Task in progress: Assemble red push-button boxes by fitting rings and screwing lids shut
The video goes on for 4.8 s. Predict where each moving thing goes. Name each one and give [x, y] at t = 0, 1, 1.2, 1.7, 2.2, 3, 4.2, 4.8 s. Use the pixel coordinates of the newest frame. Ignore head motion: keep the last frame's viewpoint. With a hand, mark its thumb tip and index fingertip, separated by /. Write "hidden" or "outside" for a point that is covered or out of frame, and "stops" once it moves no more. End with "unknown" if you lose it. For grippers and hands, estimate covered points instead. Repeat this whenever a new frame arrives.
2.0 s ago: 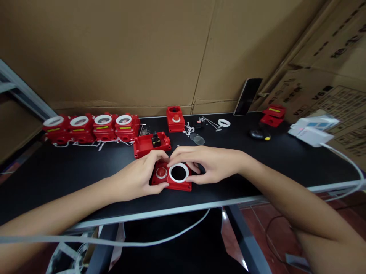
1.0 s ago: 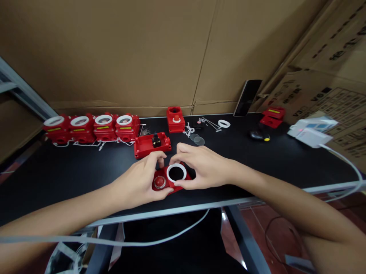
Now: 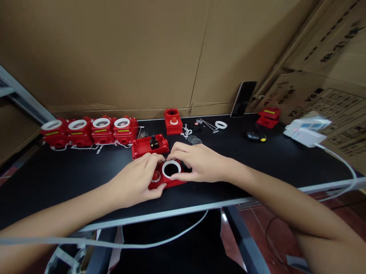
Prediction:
black square button holder: [196, 127] [196, 127] [196, 127] [196, 127] [197, 127] [193, 125] [166, 154] [171, 139]
black square button holder: hidden hidden hidden hidden hidden hidden [161, 163] [133, 153]
left hand: [161, 183]/[163, 166] [160, 182]/[166, 167] [160, 182]/[167, 168] [137, 147]/[143, 141] [147, 158]/[146, 143] [149, 155]/[155, 143] [150, 165]/[158, 166] [127, 149]/[123, 156]
right hand: [169, 179]/[168, 164] [209, 118]/[203, 122] [210, 119]/[203, 122] [198, 126]/[195, 125] [197, 125]/[195, 125] [188, 120]/[190, 120] [174, 155]/[165, 148] [179, 142]/[178, 135]

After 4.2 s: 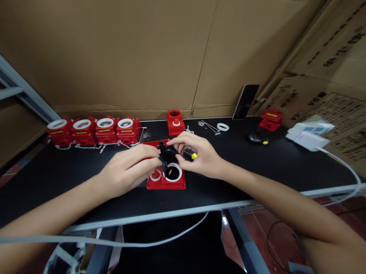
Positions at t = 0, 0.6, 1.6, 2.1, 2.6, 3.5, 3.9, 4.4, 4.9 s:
red box lid with indicator lamp: [166, 178] [166, 178] [166, 178] [166, 178] [165, 178] [182, 147] [177, 168] [174, 176] [174, 176]
white plastic ring: [173, 173] [173, 173] [173, 173] [173, 173] [172, 172] [193, 137] [184, 158] [181, 167] [181, 167]
black square button holder: [170, 154] [176, 139] [162, 142] [160, 144] stops
black square button holder: [163, 163] [136, 152] hidden hidden hidden [128, 164] [129, 167] stops
left hand: [153, 165]/[160, 166] [130, 149]/[126, 156] [152, 149]/[152, 138] [157, 148]/[157, 139] [157, 149]/[158, 144] [162, 179]/[167, 186] [133, 163]/[129, 166] [134, 166]/[134, 163] [134, 165]/[133, 164]
right hand: [176, 156]/[167, 148] [181, 142]/[181, 136] [171, 146]/[165, 151] [168, 149]/[165, 152] [174, 190]/[168, 168] [193, 151]/[186, 137] [190, 171]/[179, 160] [187, 179]/[177, 170] [186, 180]/[177, 170]

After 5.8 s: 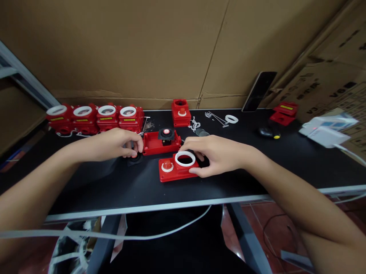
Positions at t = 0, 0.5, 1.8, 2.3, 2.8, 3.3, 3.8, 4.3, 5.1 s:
red box lid with indicator lamp: [177, 167] [177, 167] [166, 166] stops
white plastic ring: [185, 158] [185, 159] [173, 160] stops
clear round disc: [204, 135] [204, 135] [204, 135] [204, 135] [204, 135] [204, 132] [179, 130] [173, 131] [172, 132]
left hand: [137, 155]/[137, 156] [137, 154]/[136, 155] [132, 159]/[135, 164] [139, 153]/[136, 156] [136, 148]/[136, 145] [162, 147]/[163, 128] [164, 148]/[166, 135] [164, 149]/[166, 135] [160, 147]/[158, 133]
right hand: [190, 172]/[179, 160] [190, 172]/[179, 160] [175, 174]/[169, 156] [184, 145]/[185, 140] [205, 128]/[207, 128] [203, 138]/[203, 132] [180, 136]/[177, 131] [174, 136]/[171, 134] [181, 143]/[181, 139]

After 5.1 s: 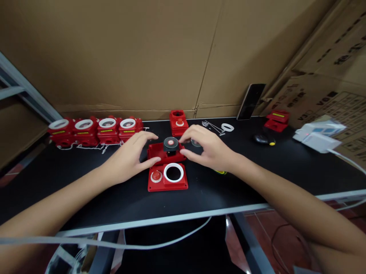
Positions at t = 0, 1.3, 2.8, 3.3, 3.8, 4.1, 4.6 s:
red box lid with indicator lamp: [168, 178] [162, 149] [164, 148] [165, 149] [163, 161] [162, 165] [163, 164]
white plastic ring: [173, 173] [172, 142] [170, 141] [170, 142] [169, 154] [168, 158] [168, 157]
red box base with switch: [165, 154] [165, 154] [166, 158] [167, 159] [165, 170] [164, 175] [164, 175]
clear round disc: [170, 142] [170, 142] [170, 142] [170, 143] [170, 155] [169, 158] [169, 158]
left hand: [160, 158]/[157, 143] [153, 144]/[151, 144] [160, 157]/[158, 141] [163, 159]/[171, 145] [159, 171]/[173, 158] [158, 176]/[173, 164] [157, 175]/[174, 162]
right hand: [180, 153]/[180, 149] [179, 159]/[178, 143] [176, 153]/[174, 141] [176, 157]/[174, 142] [176, 177]/[174, 153] [176, 182]/[172, 156] [181, 182]/[172, 155]

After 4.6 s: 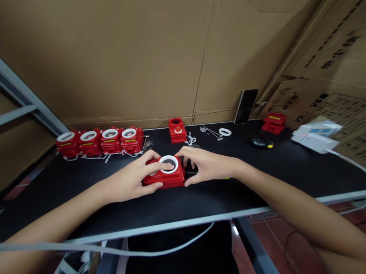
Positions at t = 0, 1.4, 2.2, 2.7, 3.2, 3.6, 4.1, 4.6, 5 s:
small silver screw: hidden hidden hidden hidden hidden hidden [206, 131] [191, 154] [182, 171]
left hand: [158, 182]/[173, 169] [162, 180]/[172, 170] [167, 182]/[166, 159] [165, 182]/[165, 155] [164, 182]/[167, 160] stops
right hand: [181, 188]/[172, 162] [176, 187]/[170, 165] [183, 166]/[174, 152] [210, 124]/[208, 123] [209, 129]/[205, 130] [205, 131]/[198, 132] [206, 133]/[203, 135] [191, 157]/[190, 149] [182, 176]/[185, 170]

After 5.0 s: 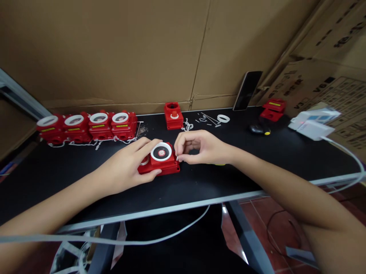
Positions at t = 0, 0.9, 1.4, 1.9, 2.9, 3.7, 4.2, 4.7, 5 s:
green and yellow screwdriver: [203, 160] [203, 160] [202, 160] [201, 160] [192, 130] [192, 132] [186, 135] [182, 129] [177, 130]
right hand: [177, 163]/[180, 157] [178, 163]/[179, 166] [180, 160]/[182, 161] [210, 171]/[210, 159] [185, 135]/[189, 124] [190, 134]/[187, 123] [183, 146]/[172, 132] [175, 141]/[171, 125] [176, 144]/[165, 129]

